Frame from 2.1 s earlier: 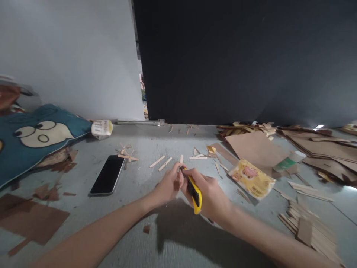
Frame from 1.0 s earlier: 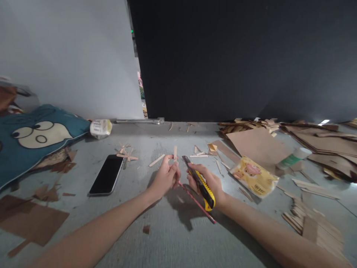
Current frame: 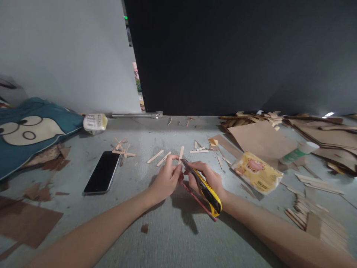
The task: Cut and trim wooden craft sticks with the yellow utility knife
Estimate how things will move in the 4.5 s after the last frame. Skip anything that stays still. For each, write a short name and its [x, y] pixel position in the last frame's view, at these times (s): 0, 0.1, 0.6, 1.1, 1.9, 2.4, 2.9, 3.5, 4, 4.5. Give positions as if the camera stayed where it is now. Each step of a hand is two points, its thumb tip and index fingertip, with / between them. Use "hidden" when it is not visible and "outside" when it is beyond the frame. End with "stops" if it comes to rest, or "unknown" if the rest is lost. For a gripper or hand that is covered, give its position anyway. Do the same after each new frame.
yellow utility knife: [205, 189] [205, 189] [202, 190] [202, 186] [204, 185] [205, 182] [207, 177] [208, 172] [209, 170] [209, 168]
left hand: [184, 164]/[181, 163] [184, 164]/[181, 163] [181, 166]/[183, 164] [180, 167]/[182, 158] [181, 157]/[178, 166] stops
right hand: [190, 174]/[187, 167] [190, 175]/[187, 167] [188, 174]/[186, 168] [186, 170]/[185, 167] [187, 170]/[186, 167] [187, 168]/[187, 166] [188, 166]/[187, 164] [190, 163]/[188, 161] [190, 162]/[187, 160] [191, 160]/[188, 158]

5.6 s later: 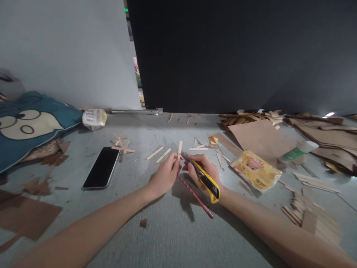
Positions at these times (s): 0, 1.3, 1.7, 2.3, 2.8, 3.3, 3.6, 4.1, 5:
yellow utility knife: [204, 177] [199, 177] [200, 176] [225, 161] [204, 176] [201, 177] [199, 177] [219, 178] [207, 180]
wooden craft stick: [180, 150] [180, 151] [179, 151] [171, 148] [181, 150] [180, 150] [179, 151] [172, 147] [180, 149]
left hand: [182, 159]/[182, 165] [176, 160]/[178, 166] [177, 159]/[179, 166] [173, 156]/[176, 162] [179, 158]/[181, 165] [177, 161]/[180, 167] [176, 160]/[178, 167] [172, 154]/[175, 160] [181, 158]/[180, 166]
right hand: [187, 165]/[187, 159] [184, 167]/[184, 163] [185, 165]/[184, 161] [207, 153]/[204, 157] [185, 166]/[187, 160] unknown

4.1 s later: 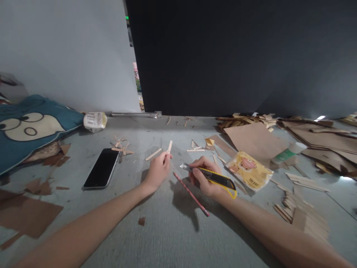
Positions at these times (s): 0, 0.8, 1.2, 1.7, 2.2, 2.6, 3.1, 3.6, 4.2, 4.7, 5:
yellow utility knife: [214, 177] [203, 180] [200, 179] [200, 180] [196, 182] [195, 180] [194, 179] [197, 176] [201, 173] [199, 174] [198, 175]
wooden craft stick: [170, 148] [178, 150] stops
left hand: [170, 155]/[172, 161] [178, 159]/[178, 166] [179, 159]/[177, 168] [178, 159]/[178, 166] [177, 159]/[178, 167] [177, 159]/[177, 166] [176, 159]/[176, 166] [178, 161]/[181, 151] stops
right hand: [191, 167]/[190, 170] [186, 166]/[184, 161] [185, 168]/[184, 162] [186, 167]/[184, 162] [182, 166]/[182, 163] [181, 166]/[181, 163] [180, 166]/[180, 162] [182, 164]/[182, 160] stops

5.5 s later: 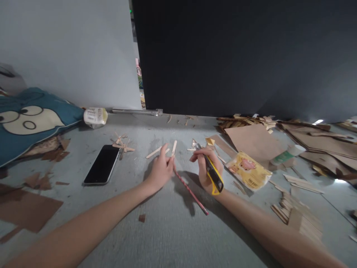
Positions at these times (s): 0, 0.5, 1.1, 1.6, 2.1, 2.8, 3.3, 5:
yellow utility knife: [210, 170] [204, 174] [202, 179] [200, 181] [199, 180] [202, 177] [202, 177] [222, 170]
left hand: [177, 158]/[175, 148] [180, 155]/[177, 155] [181, 158]/[180, 157] [177, 162]/[180, 157] [180, 160]/[180, 158] [180, 153]/[176, 163] [178, 153]/[174, 165] [172, 150]/[171, 160]
right hand: [198, 153]/[193, 155] [189, 161]/[186, 155] [185, 165]/[182, 161] [184, 166]/[182, 162] [183, 165]/[181, 161] [185, 164]/[182, 160] [184, 164]/[182, 161] [203, 157]/[199, 158]

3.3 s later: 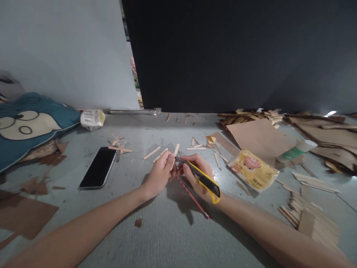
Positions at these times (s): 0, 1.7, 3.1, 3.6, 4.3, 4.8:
yellow utility knife: [202, 178] [223, 171] [194, 164] [188, 167] stops
wooden craft stick: [176, 151] [171, 149] [169, 154] [171, 155] [171, 155] [164, 148]
left hand: [176, 153]/[172, 166] [170, 151]/[170, 161] [163, 153]/[163, 158] [165, 155]/[167, 158] [166, 155]/[167, 158] [168, 156]/[168, 161]
right hand: [182, 164]/[180, 161] [202, 157]/[198, 158] [185, 164]/[182, 157] [182, 170]/[177, 161] [180, 169]/[176, 161] [179, 172]/[176, 164]

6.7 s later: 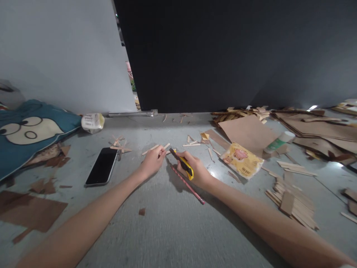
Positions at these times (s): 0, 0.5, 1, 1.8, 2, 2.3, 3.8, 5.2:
yellow utility knife: [184, 163] [184, 163] [183, 163] [183, 164] [183, 165] [183, 164] [181, 164] [185, 142]
wooden craft stick: [166, 147] [166, 148] [167, 147] [166, 147] [166, 147] [166, 148] [166, 148] [164, 138]
left hand: [166, 151]/[165, 156] [167, 151]/[165, 158] [166, 151]/[164, 158] [166, 153]/[165, 159] [165, 151]/[165, 157] [165, 150]/[166, 156] [166, 152]/[165, 159] [159, 142]/[159, 148]
right hand: [178, 164]/[176, 159] [177, 165]/[175, 160] [177, 164]/[174, 159] [176, 166]/[175, 161] [177, 167]/[175, 162] [176, 166]/[174, 160] [175, 165]/[174, 162] [184, 149]/[184, 150]

